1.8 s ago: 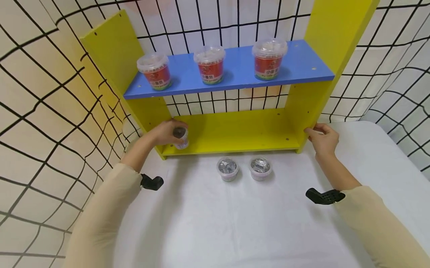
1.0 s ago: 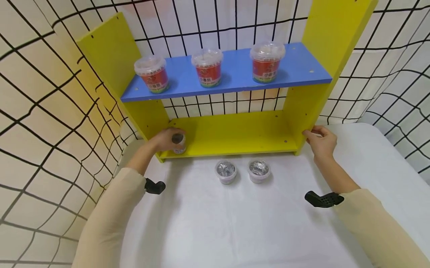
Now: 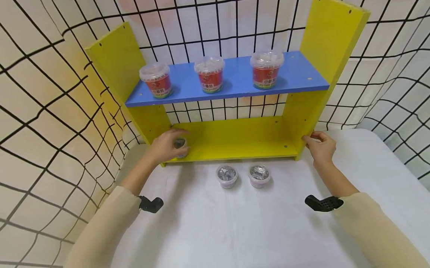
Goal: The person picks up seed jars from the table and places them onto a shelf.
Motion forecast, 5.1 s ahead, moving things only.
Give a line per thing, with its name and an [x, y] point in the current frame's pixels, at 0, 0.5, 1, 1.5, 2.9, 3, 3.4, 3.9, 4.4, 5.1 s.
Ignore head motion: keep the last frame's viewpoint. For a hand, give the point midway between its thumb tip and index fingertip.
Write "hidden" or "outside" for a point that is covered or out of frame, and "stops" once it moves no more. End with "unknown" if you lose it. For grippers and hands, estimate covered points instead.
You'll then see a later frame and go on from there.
small clear seed jar with foil top: [227, 176] [227, 176] [227, 176] [227, 176] [229, 176] [229, 174] [222, 162] [217, 156] [215, 155] [216, 149]
left hand: [193, 141] [200, 168] [210, 169] [230, 168] [239, 174] [238, 172] [231, 165] [228, 156] [226, 155] [227, 151]

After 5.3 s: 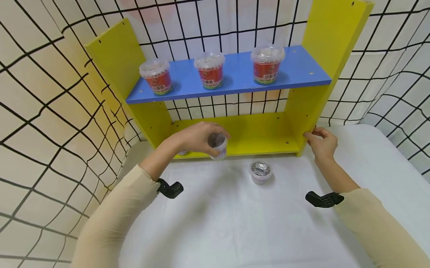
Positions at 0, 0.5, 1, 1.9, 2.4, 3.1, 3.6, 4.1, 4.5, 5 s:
left hand: [227, 146] [227, 139] [228, 142] [228, 143] [230, 141] [237, 159] [248, 165] [271, 170] [270, 171] [267, 165]

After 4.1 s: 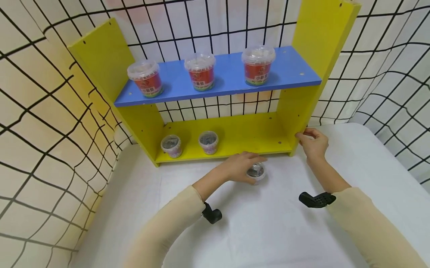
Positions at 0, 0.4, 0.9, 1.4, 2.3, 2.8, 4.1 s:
small clear seed jar with foil top: [255, 173] [256, 173] [252, 165] [247, 156] [251, 150] [255, 144] [257, 139]
left hand: [264, 171] [264, 172] [261, 166] [256, 154] [260, 148] [264, 143] [265, 136]

